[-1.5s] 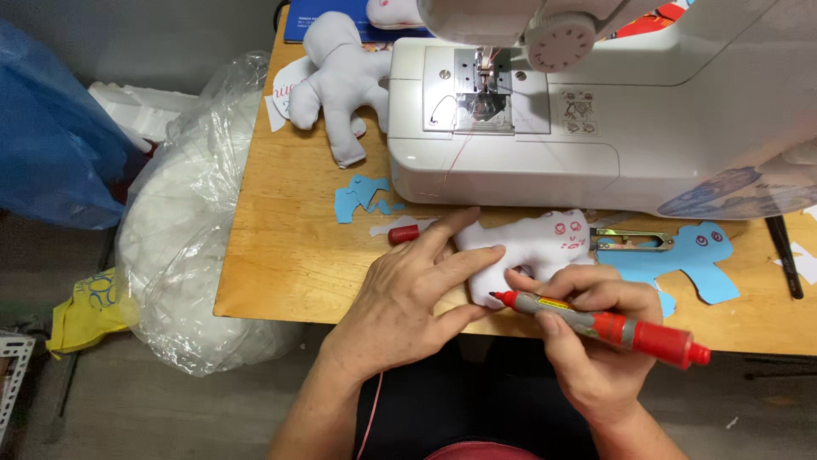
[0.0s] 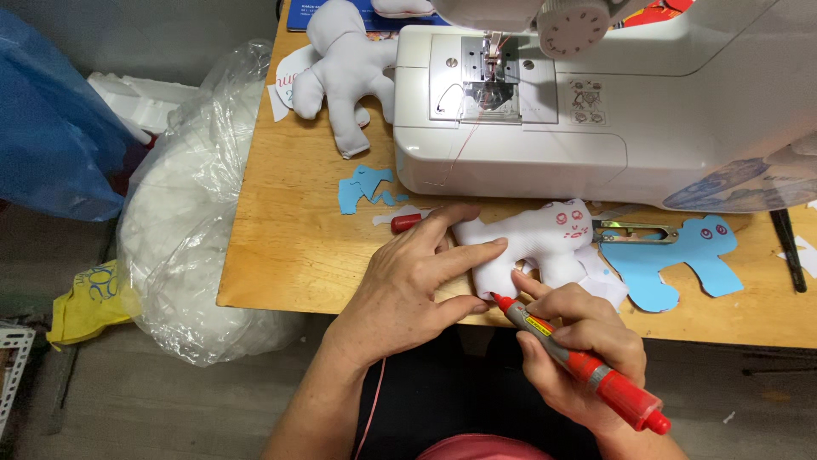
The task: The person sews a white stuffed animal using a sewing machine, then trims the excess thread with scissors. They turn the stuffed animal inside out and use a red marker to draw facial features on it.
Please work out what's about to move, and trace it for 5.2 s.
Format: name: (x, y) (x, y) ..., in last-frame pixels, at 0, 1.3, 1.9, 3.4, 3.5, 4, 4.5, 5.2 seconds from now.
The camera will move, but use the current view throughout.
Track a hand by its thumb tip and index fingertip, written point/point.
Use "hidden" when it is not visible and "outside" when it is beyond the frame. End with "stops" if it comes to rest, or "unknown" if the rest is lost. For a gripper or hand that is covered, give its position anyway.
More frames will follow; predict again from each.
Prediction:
white stuffed cat with red drawn face: (526, 235) (526, 235) (526, 235) (545, 240) stops
red and grey marker: (581, 362) (611, 358) (615, 358) (659, 350) (661, 350) (682, 352) stops
left hand: (479, 307)/(504, 247) (485, 307)/(503, 248) (485, 309)/(504, 248) (549, 325)/(572, 285) (549, 325)/(573, 285) (546, 325)/(572, 284) stops
right hand: (525, 343)/(557, 360) (557, 335)/(595, 344) (564, 335)/(601, 344) (601, 336)/(633, 346) (604, 334)/(635, 343) (627, 332)/(667, 342) (630, 327)/(663, 343) (627, 324)/(673, 332)

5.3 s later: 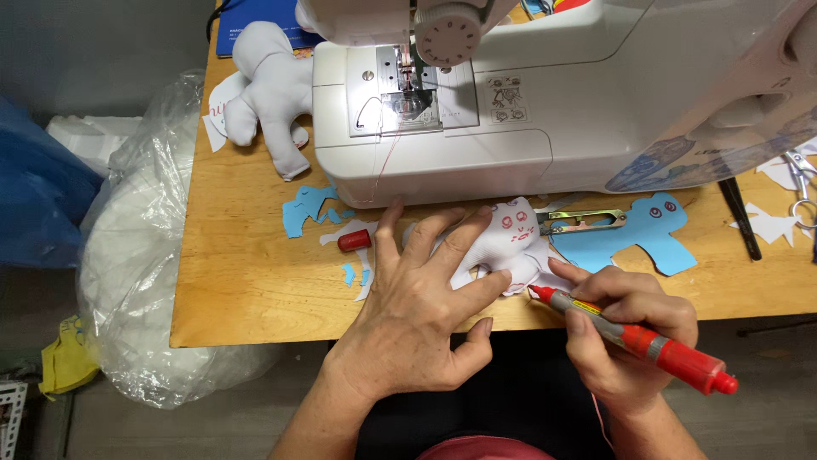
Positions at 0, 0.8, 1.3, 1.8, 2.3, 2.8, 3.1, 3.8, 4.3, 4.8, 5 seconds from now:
red and grey marker: (631, 336) (627, 325) (628, 320) (745, 365) hidden hidden hidden hidden hidden hidden hidden
red marker cap: (355, 240) (355, 240) (355, 240) (355, 240) (362, 245) (359, 246) (407, 260) (486, 280) (489, 277) (495, 285) (502, 288)
left hand: (483, 330)/(507, 286) (483, 331)/(504, 286) (483, 328)/(504, 286) (370, 273)/(373, 257) (364, 261)/(357, 258) (355, 255)/(359, 240) (417, 275)/(408, 247) (498, 293)/(497, 274) (504, 292)/(501, 268) (511, 302)/(509, 278) (521, 305)/(519, 279)
right hand: (571, 320)/(616, 322) (576, 303)/(621, 312) (579, 301)/(625, 309) (651, 300)/(708, 303) (666, 290)/(726, 291) (661, 266)/(716, 259) (651, 262)/(698, 248) (620, 300)/(656, 271) (620, 296)/(663, 271) (606, 303)/(646, 276) (602, 304)/(642, 278)

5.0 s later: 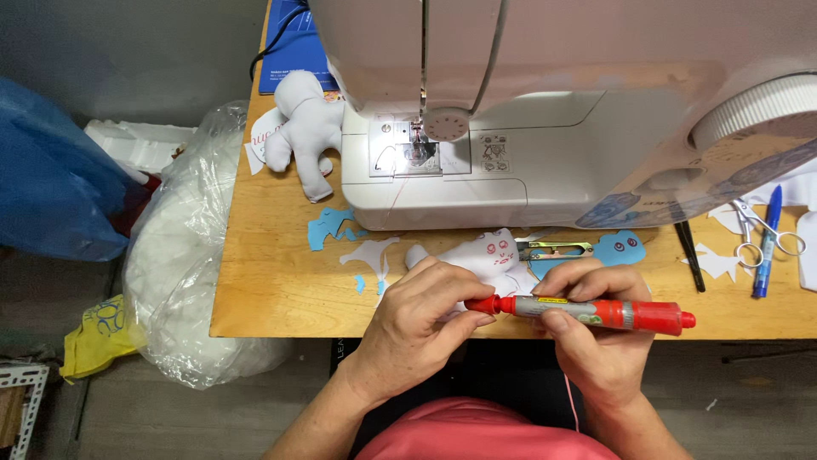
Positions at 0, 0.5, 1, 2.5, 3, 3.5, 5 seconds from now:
white stuffed cat with red drawn face: (465, 257) (465, 257) (465, 257) (465, 257) (465, 257) (468, 263) (420, 208)
red and grey marker: (591, 313) (581, 316) (569, 310) (563, 301) (650, 245) (689, 220) (689, 220)
left hand: (492, 318)/(491, 298) (490, 319)/(492, 304) (489, 311)/(490, 294) (491, 319)/(481, 286) (406, 292)/(432, 254) (427, 281)/(437, 270) (376, 220)/(390, 176)

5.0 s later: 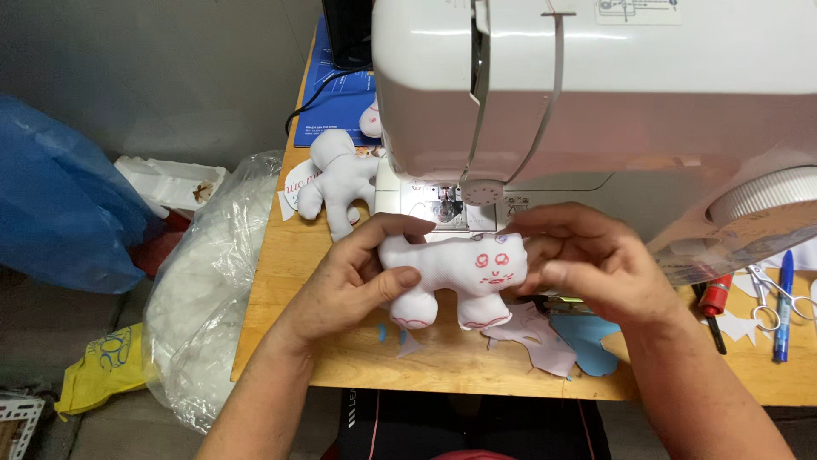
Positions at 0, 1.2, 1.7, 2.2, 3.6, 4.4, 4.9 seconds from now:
white stuffed cat with red drawn face: (451, 264) (453, 262) (460, 267) (477, 276) (477, 264) (484, 261) (491, 262)
left hand: (415, 277)/(427, 236) (419, 282)/(427, 241) (436, 295)/(419, 220) (427, 306)/(446, 242) (452, 295)/(463, 249) (446, 287)/(442, 195) (429, 307)/(482, 260)
right hand: (539, 278)/(516, 227) (562, 242)/(564, 247) (556, 252)/(520, 234) (505, 320)/(496, 258) (542, 294)/(525, 234) (550, 283)/(530, 228) (561, 283)/(543, 226)

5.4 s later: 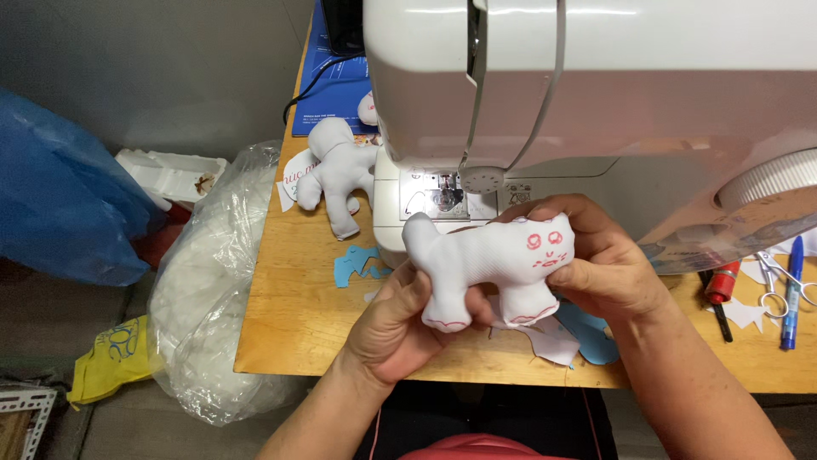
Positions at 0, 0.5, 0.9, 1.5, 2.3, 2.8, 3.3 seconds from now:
white stuffed cat with red drawn face: (488, 254) (484, 239) (488, 243) (473, 248) (475, 253) (469, 252) (469, 252)
left hand: (424, 286)/(481, 259) (423, 271)/(457, 229) (431, 272)/(459, 222) (416, 271)/(442, 231) (430, 267)/(454, 237) (417, 258)/(438, 236) (416, 259)/(431, 224)
right hand: (556, 281)/(540, 225) (551, 268)/(508, 205) (560, 269)/(511, 209) (552, 281)/(498, 217) (547, 271)/(515, 225) (551, 277)/(518, 213) (550, 274)/(519, 220)

